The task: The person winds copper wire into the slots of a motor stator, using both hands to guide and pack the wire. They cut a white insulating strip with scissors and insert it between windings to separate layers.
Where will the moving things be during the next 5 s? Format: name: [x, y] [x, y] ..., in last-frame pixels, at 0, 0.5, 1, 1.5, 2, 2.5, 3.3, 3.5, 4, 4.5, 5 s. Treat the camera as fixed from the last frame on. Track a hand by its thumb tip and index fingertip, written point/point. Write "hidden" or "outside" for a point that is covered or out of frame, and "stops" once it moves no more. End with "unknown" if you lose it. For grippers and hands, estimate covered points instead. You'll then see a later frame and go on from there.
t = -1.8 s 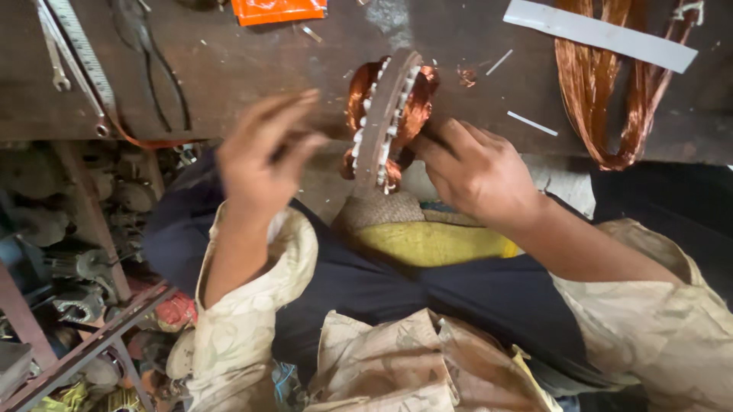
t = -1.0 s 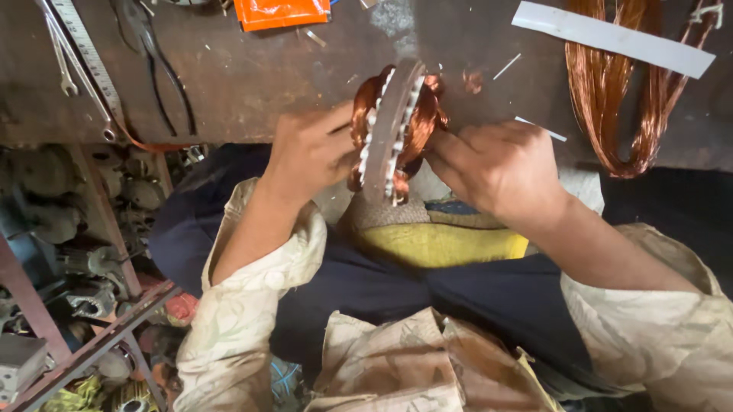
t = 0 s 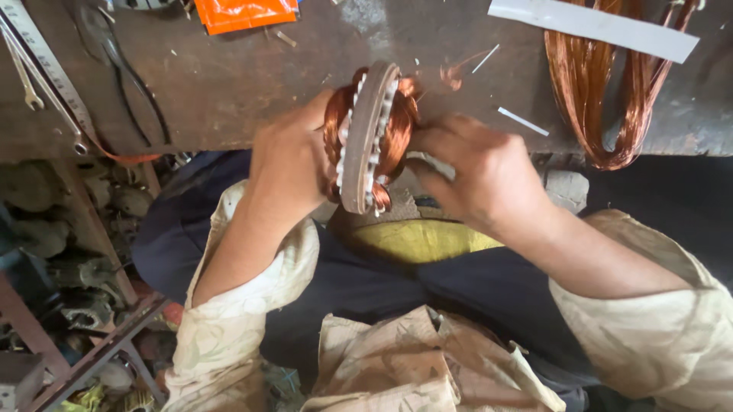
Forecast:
motor stator with copper windings: [369, 136] [378, 129] [373, 127] [373, 124] [373, 121] [373, 126] [363, 118] [370, 126] [376, 119] [372, 127] [374, 131]
left hand: [371, 162]/[352, 104] [340, 173]/[364, 137] [363, 182]/[359, 133] [386, 184]/[363, 116] [377, 192]/[364, 142] [382, 197]/[369, 141] [366, 183]/[357, 142] [372, 183]/[357, 143] [384, 178]/[368, 129] [382, 184]/[368, 122] [384, 183]/[363, 114]
right hand: [415, 164]/[413, 139] [414, 159]/[412, 107] [415, 153]/[411, 131] [409, 166]/[400, 131] [399, 153]/[402, 109] [405, 157]/[407, 128] [404, 143]/[411, 133] [413, 147]/[405, 131] [432, 157]/[408, 140] [422, 139]/[409, 133] [443, 151]/[417, 140]

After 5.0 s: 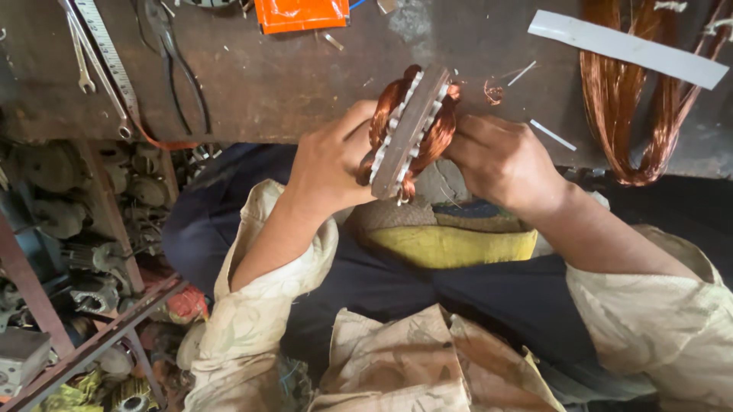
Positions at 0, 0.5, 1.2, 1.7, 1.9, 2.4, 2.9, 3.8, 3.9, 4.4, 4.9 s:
motor stator with copper windings: [410, 132] [407, 113] [401, 120] stops
long white insulating strip: [629, 47] [629, 47] [620, 30] [531, 211] [494, 286] [501, 186] [699, 92] outside outside [633, 19] [633, 19]
large black scissors: hidden outside outside outside outside outside outside [633, 148] [614, 137] [607, 175] [607, 159]
small white insulation piece: hidden hidden hidden hidden hidden hidden hidden hidden [607, 42] [564, 112] [576, 108]
left hand: [414, 181]/[401, 115] [408, 181]/[389, 109] [346, 236]/[312, 141] [384, 287]/[345, 276] [467, 301]/[461, 287] [387, 251]/[379, 221] [453, 198]/[437, 151] [603, 91]/[582, 36] [580, 84]/[564, 29] [551, 133]/[542, 54] [560, 122]/[564, 74]
right hand: [469, 157]/[447, 144] [466, 159]/[435, 141] [600, 63]/[612, 37] [553, 205]/[567, 208] [525, 308]/[523, 285] outside outside [547, 244]/[564, 157] [536, 226]/[554, 146] [550, 284]/[550, 188] [549, 256]/[561, 175]

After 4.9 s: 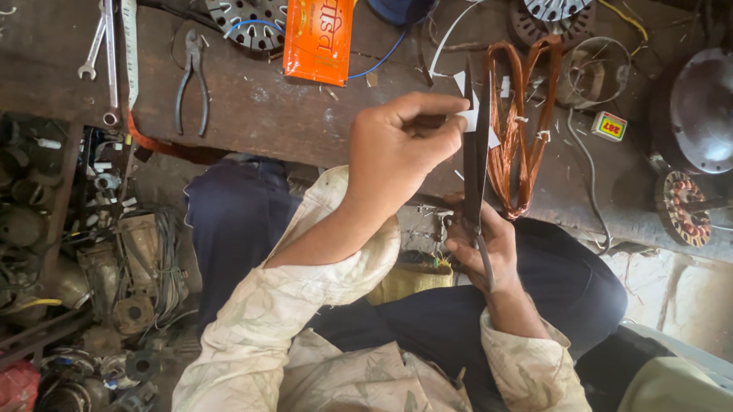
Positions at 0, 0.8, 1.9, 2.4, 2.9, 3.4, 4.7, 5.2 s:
large black scissors: [475, 175] [489, 170] [648, 161] [610, 159] [567, 156] [519, 152] stops
small white insulation piece: [467, 119] [454, 110] [457, 109] [471, 134] [441, 199] [456, 184] hidden hidden
left hand: [461, 123]/[463, 105] [446, 115]/[448, 85] [455, 119]/[450, 91] [472, 147]/[471, 123] [435, 201]/[434, 184] [456, 181]/[456, 172] [379, 162]/[374, 121] [381, 161]/[375, 119]
right hand: [447, 245]/[451, 199] [455, 244]/[455, 194] [586, 195]/[627, 175] [582, 180]/[604, 187] [446, 205]/[457, 203] [450, 192]/[474, 181] [376, 198]/[380, 187] [372, 195]/[377, 186]

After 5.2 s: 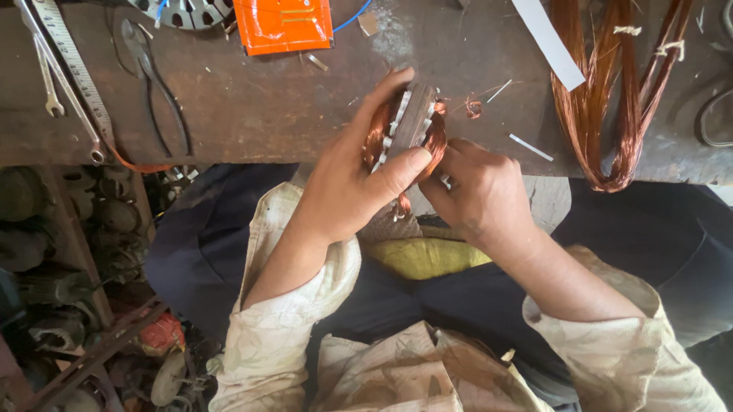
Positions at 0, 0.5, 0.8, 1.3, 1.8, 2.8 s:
left hand: [421, 159]/[403, 75] [418, 161]/[405, 77] [419, 159]/[404, 81] [426, 166]/[413, 87] [423, 166]/[410, 84] [421, 163]/[407, 79]
right hand: [422, 177]/[429, 163] [417, 176]/[423, 162] [419, 190]/[426, 176] [422, 189]/[437, 172] [425, 181]/[432, 172] [440, 190]/[418, 171]

